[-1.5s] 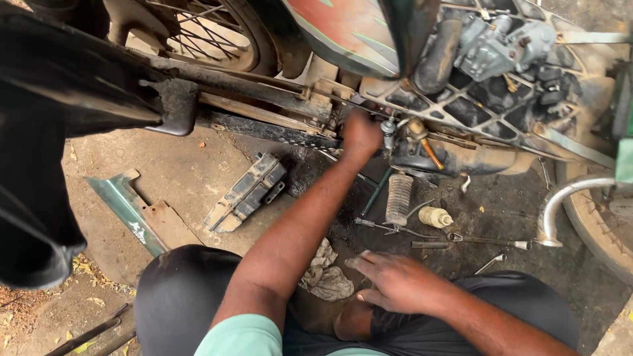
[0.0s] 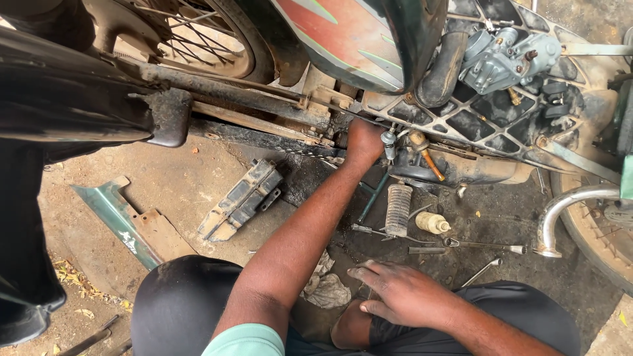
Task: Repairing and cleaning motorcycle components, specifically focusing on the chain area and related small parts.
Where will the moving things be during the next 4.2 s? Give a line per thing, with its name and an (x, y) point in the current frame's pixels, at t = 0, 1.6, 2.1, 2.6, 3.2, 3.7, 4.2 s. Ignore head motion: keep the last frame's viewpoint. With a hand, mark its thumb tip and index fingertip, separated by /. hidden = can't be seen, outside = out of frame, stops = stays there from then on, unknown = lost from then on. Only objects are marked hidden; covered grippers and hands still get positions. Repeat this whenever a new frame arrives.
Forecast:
left hand: (388, 124)/(385, 119) (389, 104)/(387, 103) (386, 103)/(383, 100) (389, 112)/(387, 107) (391, 119)/(388, 112) (389, 115)/(384, 107) (385, 114)/(382, 107)

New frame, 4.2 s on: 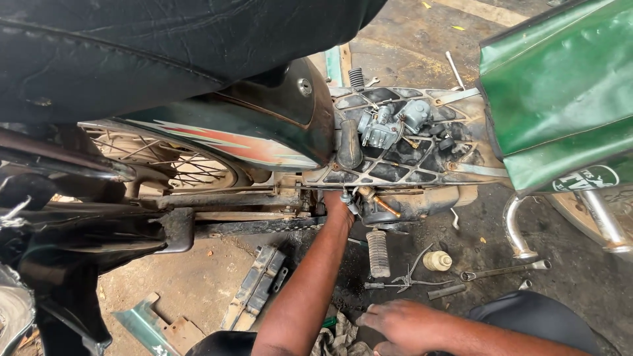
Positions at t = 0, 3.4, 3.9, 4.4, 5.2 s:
left hand: (346, 175)/(345, 170) (360, 156)/(362, 157) (356, 166)/(357, 163) (358, 176)/(362, 180) (364, 175)/(365, 177)

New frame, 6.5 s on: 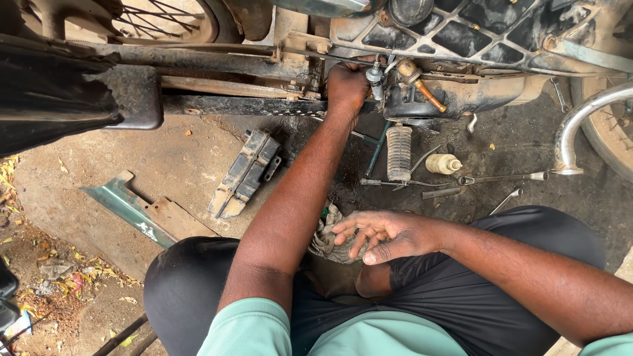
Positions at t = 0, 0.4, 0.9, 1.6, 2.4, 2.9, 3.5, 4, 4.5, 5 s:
left hand: (375, 71)/(381, 60) (376, 74)/(381, 65) (374, 71)/(378, 68) (378, 70)/(378, 75) (376, 70)/(378, 67) (381, 66)/(381, 68) (377, 72)/(377, 73) (374, 69)/(374, 67) stops

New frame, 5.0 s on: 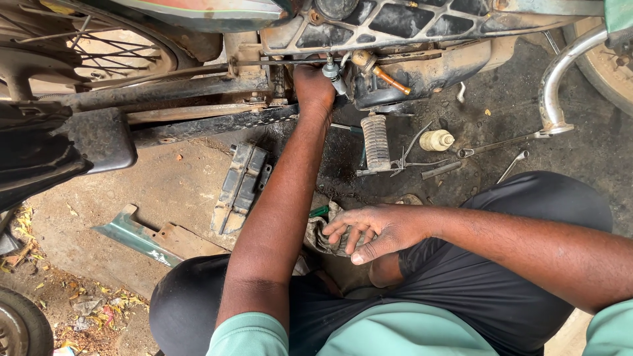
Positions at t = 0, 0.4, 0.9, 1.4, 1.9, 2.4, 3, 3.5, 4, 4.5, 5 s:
left hand: (336, 62)/(337, 59) (335, 58)/(334, 57) (337, 61)/(336, 61) (336, 61)/(334, 62) (336, 62)/(332, 64) (334, 60)/(336, 63) (301, 74)/(297, 67) (291, 51)/(279, 33) (304, 54)/(300, 40) (296, 60)/(292, 46) (305, 65)/(297, 51)
right hand: (355, 260)/(325, 231) (355, 261)/(326, 230) (352, 261)/(326, 233) (353, 256)/(330, 228) (353, 256)/(329, 228) (353, 255)/(331, 227) (355, 207)/(344, 184) (342, 184)/(343, 144) (351, 188)/(351, 165) stops

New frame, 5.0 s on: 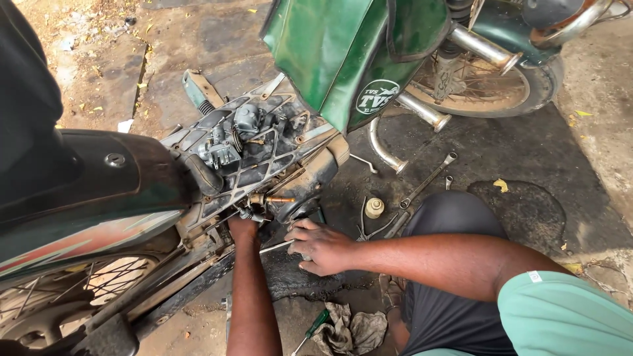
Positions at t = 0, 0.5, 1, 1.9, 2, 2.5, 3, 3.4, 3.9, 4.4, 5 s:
left hand: (251, 206)/(244, 201) (246, 203)/(246, 200) (251, 205)/(248, 201) (249, 205)/(245, 200) (249, 205)/(244, 199) (248, 200)/(246, 196) (251, 216)/(244, 208) (257, 208)/(251, 204) (285, 196)/(285, 197) (269, 193)/(272, 195) (271, 195)/(274, 196)
right hand: (304, 267)/(293, 251) (303, 268)/(294, 251) (303, 268)/(293, 252) (302, 268)/(293, 252) (302, 267)/(292, 252) (302, 266)/(292, 250) (301, 265)/(292, 251) (300, 267)/(290, 254) (304, 277)/(290, 264) (307, 272)/(294, 259) (310, 269)/(296, 255)

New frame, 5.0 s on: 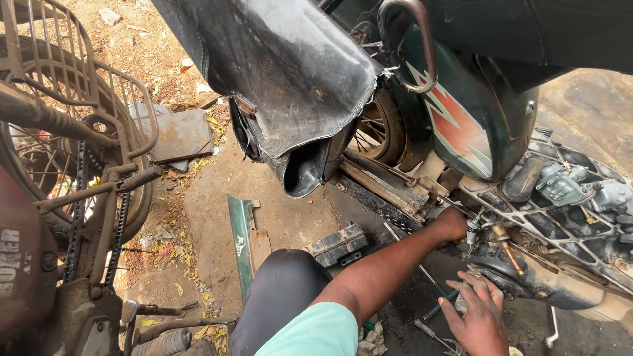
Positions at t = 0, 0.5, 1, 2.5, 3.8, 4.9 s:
left hand: (465, 227)/(463, 229) (469, 227)/(467, 229) (467, 226)/(467, 228) (471, 225)/(470, 229) (450, 235)/(447, 233) (473, 224)/(469, 217)
right hand: (441, 302)/(450, 283) (444, 303)/(453, 284) (441, 302)/(452, 284) (444, 302)/(454, 284) (452, 298)/(462, 281) (457, 299)/(467, 283)

